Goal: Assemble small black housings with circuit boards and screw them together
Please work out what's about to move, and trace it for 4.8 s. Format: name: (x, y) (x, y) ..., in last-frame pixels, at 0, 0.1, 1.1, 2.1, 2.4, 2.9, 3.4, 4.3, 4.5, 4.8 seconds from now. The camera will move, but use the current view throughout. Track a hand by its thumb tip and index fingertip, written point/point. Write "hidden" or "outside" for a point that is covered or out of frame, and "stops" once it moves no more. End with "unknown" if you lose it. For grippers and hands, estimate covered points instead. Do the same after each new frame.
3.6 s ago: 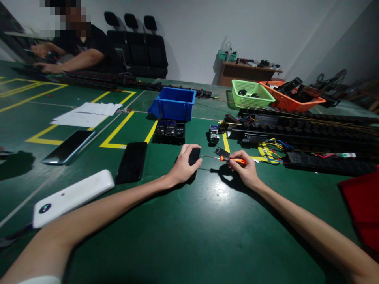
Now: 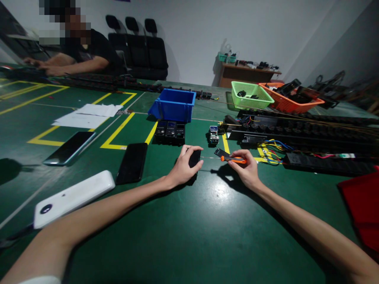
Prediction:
left hand: (201, 161)/(203, 150) (201, 162)/(202, 150) (201, 158)/(202, 150) (200, 158)/(202, 150) (193, 149)/(196, 143) (191, 146)/(197, 144) (200, 157)/(200, 148) (202, 161)/(202, 149) stops
right hand: (229, 162)/(234, 156) (229, 161)/(233, 156) (231, 164)/(233, 159) (232, 166)/(235, 161) (236, 164)/(238, 160) (232, 167)/(231, 162) (237, 161)/(235, 158) (236, 163)/(235, 160) (236, 165)/(235, 161) (234, 167)/(233, 162)

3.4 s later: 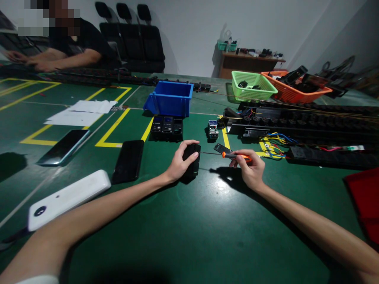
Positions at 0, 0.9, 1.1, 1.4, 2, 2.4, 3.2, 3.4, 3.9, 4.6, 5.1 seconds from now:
right hand: (237, 157)/(236, 154) (236, 159)/(235, 156) (236, 161)/(235, 157) (234, 164)/(233, 159) (234, 162)/(236, 153) (232, 162)/(231, 155) (232, 160)/(232, 153) (232, 161)/(230, 154) (233, 154)/(229, 160) (231, 159)/(230, 158) (231, 162)/(232, 155)

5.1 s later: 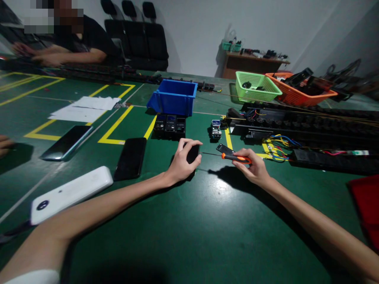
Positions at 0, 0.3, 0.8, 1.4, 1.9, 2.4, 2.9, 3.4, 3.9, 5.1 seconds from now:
right hand: (234, 163)/(235, 156) (234, 158)/(232, 161) (235, 160)/(238, 154) (235, 154)/(233, 160) (236, 158)/(235, 154) (235, 158)/(235, 154) (237, 154)/(236, 161) (236, 158)/(235, 154) stops

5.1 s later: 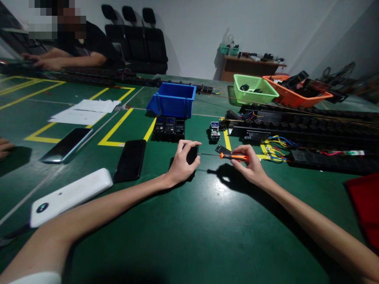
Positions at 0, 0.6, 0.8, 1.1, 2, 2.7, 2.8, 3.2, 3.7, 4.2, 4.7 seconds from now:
small black housing: (192, 157) (192, 157) (192, 157) (192, 157) (192, 157) (191, 157) (192, 160) (196, 165) (201, 158) stops
orange and black screwdriver: (226, 156) (225, 158) (225, 157) (225, 159) (226, 160) (222, 159) (220, 161) (218, 164) (232, 169) stops
left hand: (198, 157)/(201, 145) (198, 156)/(201, 145) (198, 156)/(200, 145) (197, 156)/(200, 145) (198, 158)/(202, 146) (198, 158)/(192, 139) (199, 160)/(193, 141) (200, 171)/(196, 149) (204, 167)/(204, 144) (205, 169)/(207, 145) (205, 171)/(205, 143)
right hand: (232, 160)/(233, 154) (232, 155)/(231, 162) (230, 163)/(233, 156) (231, 162)/(231, 160) (229, 162)/(228, 160) (226, 163)/(225, 160) (224, 165)/(222, 162) (217, 171)/(214, 160) (205, 165)/(205, 149) stops

